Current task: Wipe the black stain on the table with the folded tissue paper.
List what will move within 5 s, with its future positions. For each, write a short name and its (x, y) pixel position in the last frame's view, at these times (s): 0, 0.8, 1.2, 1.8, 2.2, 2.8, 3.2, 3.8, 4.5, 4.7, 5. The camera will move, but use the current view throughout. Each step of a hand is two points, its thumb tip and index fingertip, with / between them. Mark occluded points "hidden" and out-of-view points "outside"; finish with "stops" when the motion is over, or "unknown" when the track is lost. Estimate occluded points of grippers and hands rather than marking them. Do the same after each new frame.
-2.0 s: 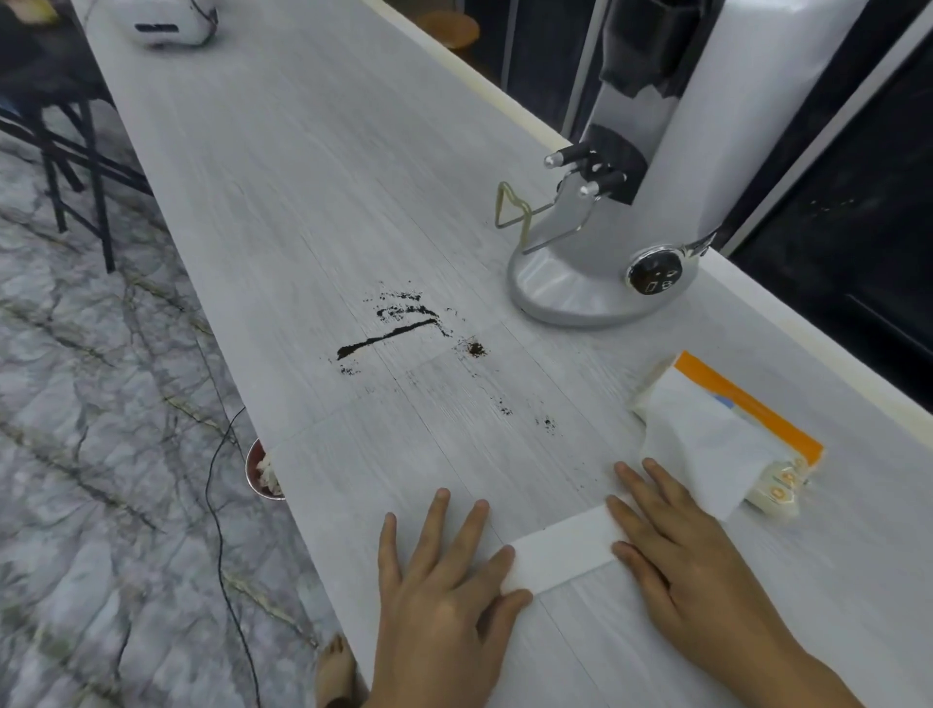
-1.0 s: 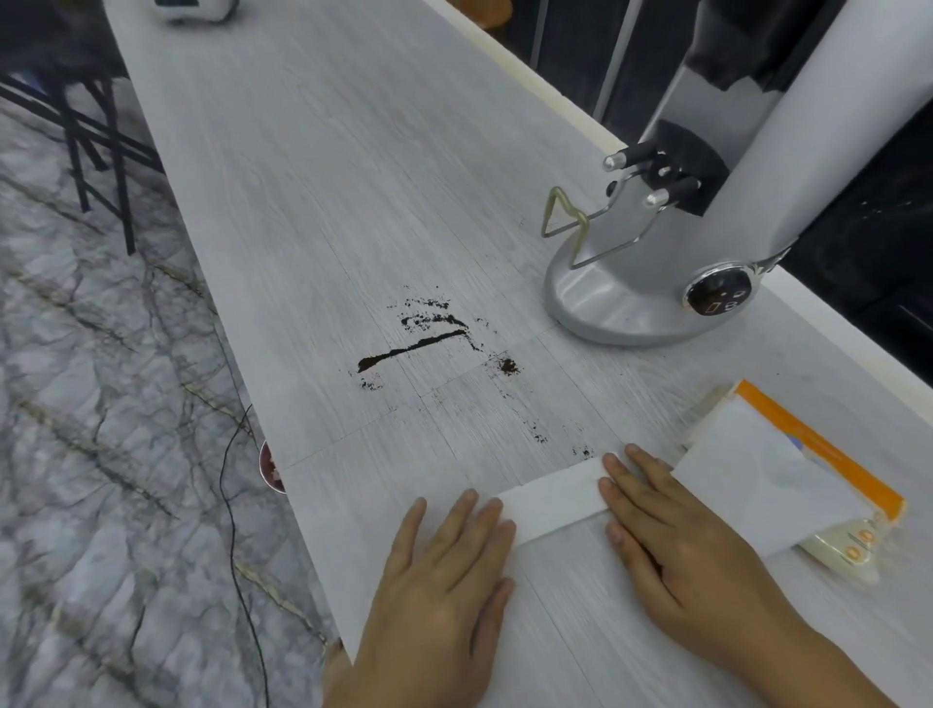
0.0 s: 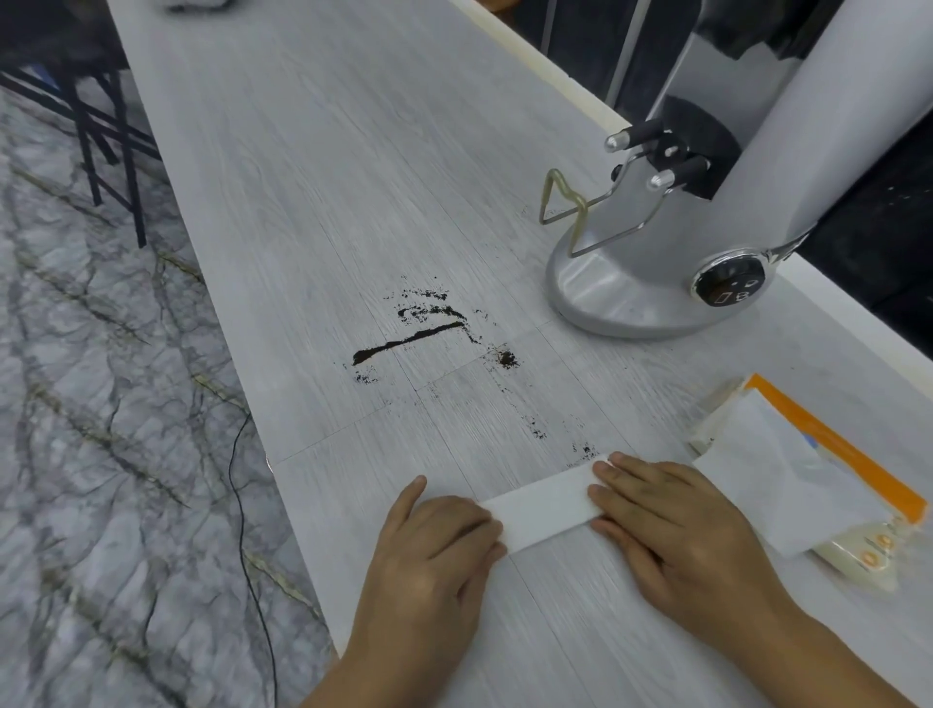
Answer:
folded white tissue paper: (545, 508) (543, 504) (531, 480) (448, 380) (405, 331) (439, 487) (381, 374) (386, 376) (509, 447) (461, 373) (423, 320)
left hand: (494, 540)/(494, 526) (492, 605)/(484, 518) (475, 585)/(476, 511) (413, 472)/(400, 413) (377, 414)/(366, 365) (392, 602)/(386, 520) (335, 460)/(331, 401) (342, 465)/(335, 392) (474, 573)/(452, 480) (431, 467)/(414, 399) (392, 391)/(382, 342)
right hand: (603, 520)/(596, 490) (614, 557)/(599, 492) (608, 500)/(584, 453) (515, 391)/(499, 354) (462, 337)/(454, 306) (510, 537)/(501, 472) (437, 398)/(440, 359) (444, 420)/(442, 371) (578, 474)/(568, 423) (521, 394)/(517, 353) (475, 341)/(478, 303)

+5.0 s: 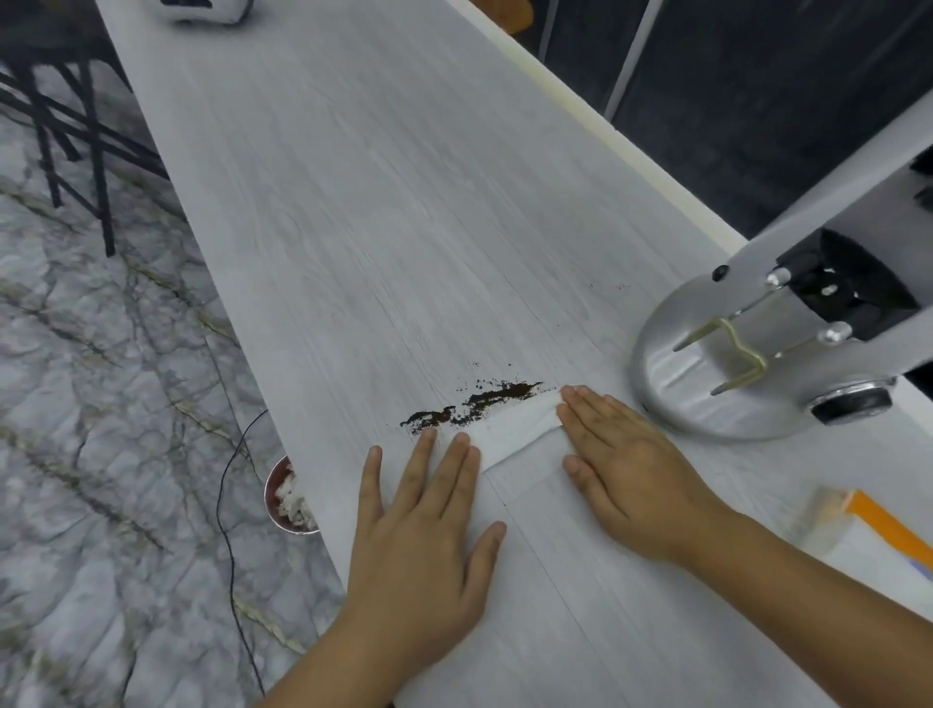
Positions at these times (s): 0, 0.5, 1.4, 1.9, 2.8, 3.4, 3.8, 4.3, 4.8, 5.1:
folded white tissue paper: (513, 428) (526, 575) (414, 456) (588, 209) (621, 231) (623, 233) (620, 230) (632, 239) (612, 257) (598, 267)
left hand: (494, 521)/(468, 452) (471, 641)/(470, 589) (365, 401)/(377, 408) (533, 164)/(543, 173) (596, 205)/(611, 212) (597, 206)/(616, 206) (596, 204)/(612, 204) (609, 214)/(624, 218) (590, 231)/(605, 236) (576, 235)/(589, 240)
right hand: (573, 454)/(564, 402) (588, 655)/(584, 586) (469, 535)/(451, 491) (638, 277)/(626, 241) (647, 298)/(633, 282) (657, 273)/(644, 277) (652, 283)/(636, 276) (643, 271)/(665, 267) (627, 289)/(655, 281) (624, 326)/(626, 315)

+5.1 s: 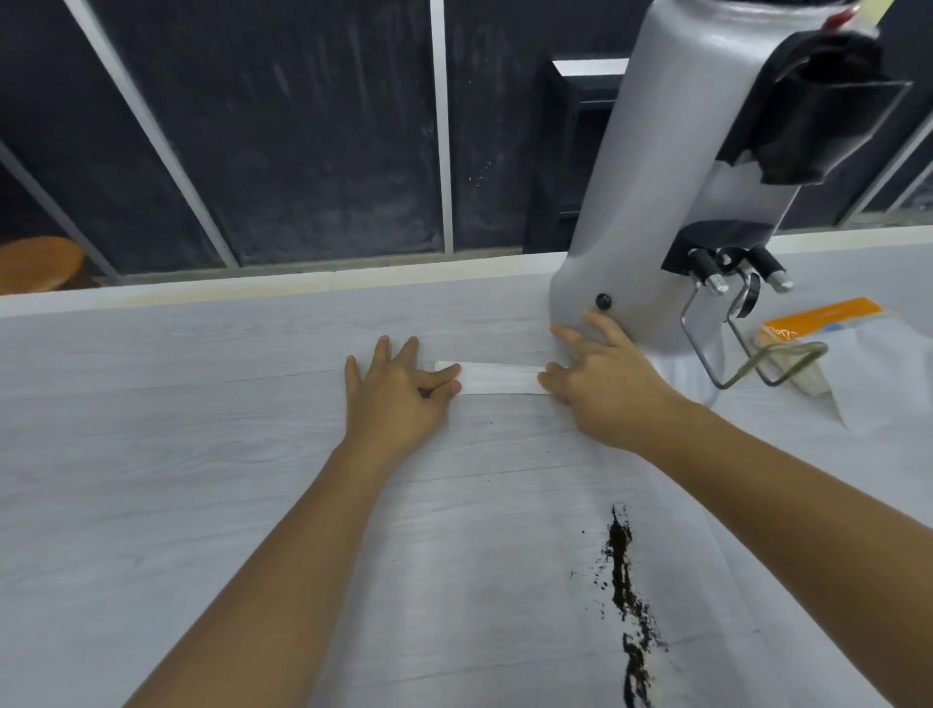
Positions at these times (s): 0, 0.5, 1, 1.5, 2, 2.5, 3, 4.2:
folded white tissue paper: (497, 378) (552, 445) (598, 477) (604, 481) (601, 495) (589, 631) outside (602, 490)
left hand: (455, 377)/(458, 367) (503, 448)/(505, 429) (546, 483)/(549, 461) (554, 483)/(554, 461) (547, 493)/(551, 474) (524, 627)/(532, 607) outside (548, 486)/(552, 468)
right hand: (577, 394)/(558, 384) (663, 482)/(608, 437) (677, 501)/(650, 472) (670, 494)/(655, 471) (672, 521)/(661, 494) (675, 674)/(662, 639) outside (671, 506)/(657, 491)

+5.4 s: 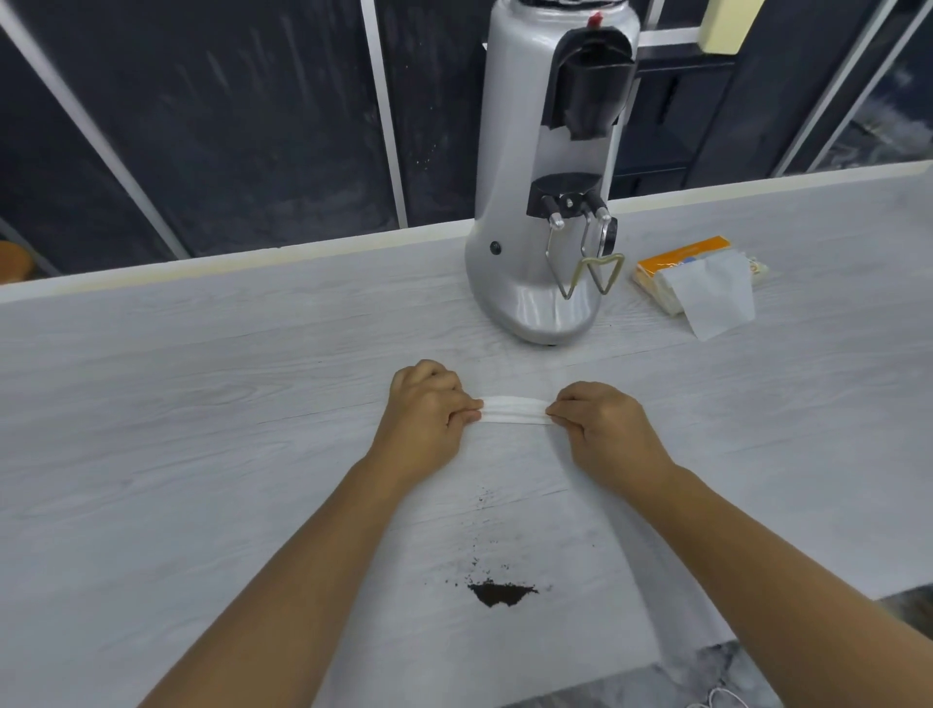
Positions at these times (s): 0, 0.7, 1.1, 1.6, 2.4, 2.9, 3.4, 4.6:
folded white tissue paper: (515, 410) (467, 540) (583, 454) (608, 453) (525, 521) (439, 577) (590, 481) (417, 595)
left hand: (475, 411)/(480, 406) (416, 541)/(425, 534) (540, 447)/(546, 445) (565, 448)/(570, 435) (482, 492)/(501, 492) (390, 548)/(410, 549) (536, 459)/(553, 461) (353, 579)/(379, 579)
right hand: (564, 417)/(553, 414) (542, 557)/(512, 546) (650, 474)/(624, 469) (665, 466)/(649, 453) (588, 591)/(569, 574) (518, 650)/(486, 629) (671, 528)/(644, 513) (502, 663)/(468, 643)

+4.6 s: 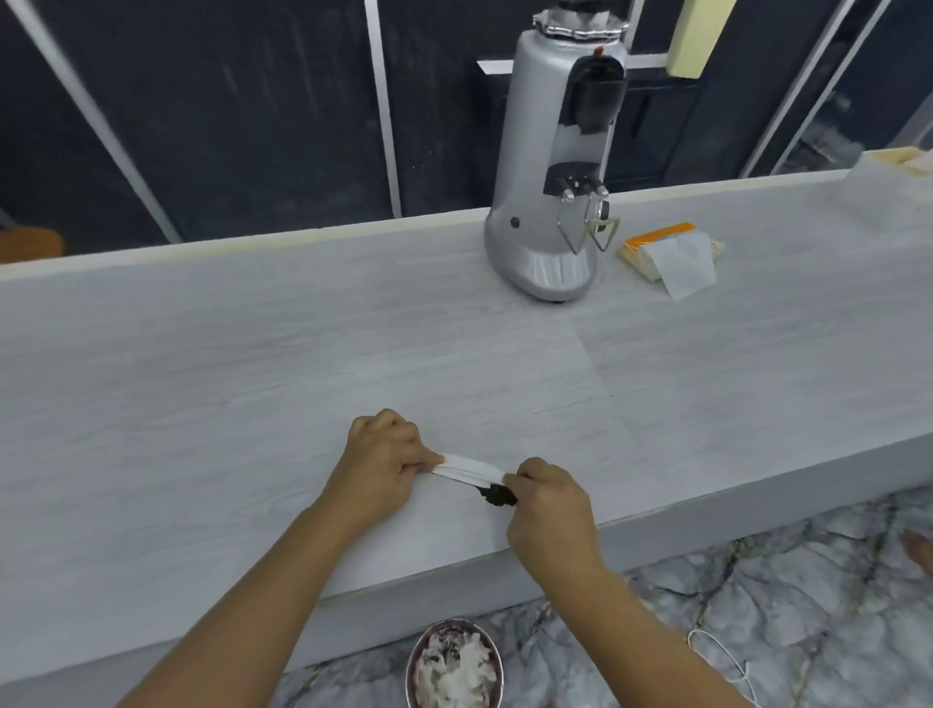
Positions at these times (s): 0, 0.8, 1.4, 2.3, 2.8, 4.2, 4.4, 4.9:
folded white tissue paper: (471, 472) (435, 412) (464, 468) (513, 451) (508, 469) (441, 489) (447, 485) (439, 534)
left hand: (422, 460)/(441, 460) (395, 428)/(407, 425) (427, 500)/(436, 492) (469, 452)/(481, 447) (461, 463)/(476, 460) (391, 493)/(405, 488) (396, 494)/(410, 489) (378, 550)/(400, 542)
right hand: (536, 518)/(511, 504) (496, 405)/(470, 405) (523, 440)/(494, 444) (580, 462)/(552, 450) (576, 508)/(560, 501) (508, 493)/(489, 490) (518, 496)/(493, 491) (524, 560)/(493, 553)

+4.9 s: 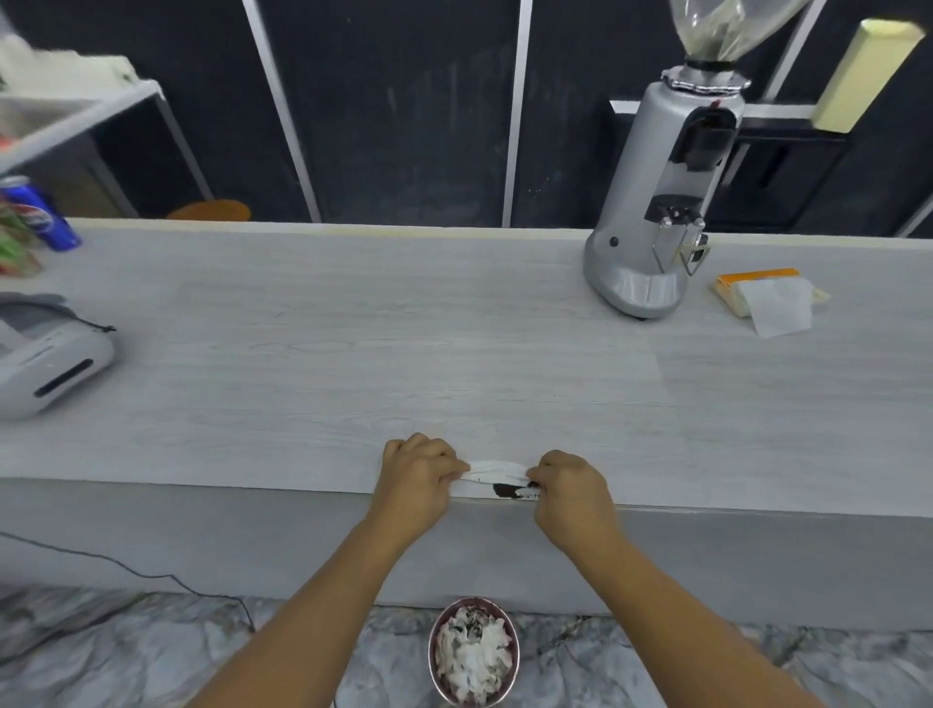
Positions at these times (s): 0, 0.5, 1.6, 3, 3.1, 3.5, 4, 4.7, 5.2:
folded white tissue paper: (497, 473) (483, 503) (524, 347) (525, 368) (523, 382) (505, 454) (491, 492) (531, 369) (543, 351)
left hand: (447, 470)/(465, 469) (433, 497)/(451, 499) (493, 344)/(502, 340) (500, 361)/(502, 355) (495, 376)/(498, 368) (470, 449)/(475, 436) (459, 491)/(463, 471) (496, 364)/(504, 356) (509, 349)/(516, 332)
right hand: (563, 514)/(538, 502) (551, 539)/(525, 527) (555, 350)/(554, 353) (558, 375)/(554, 369) (556, 389)/(552, 383) (544, 462)/(542, 461) (533, 496)/(538, 504) (568, 368)/(565, 368) (576, 351)/(570, 339)

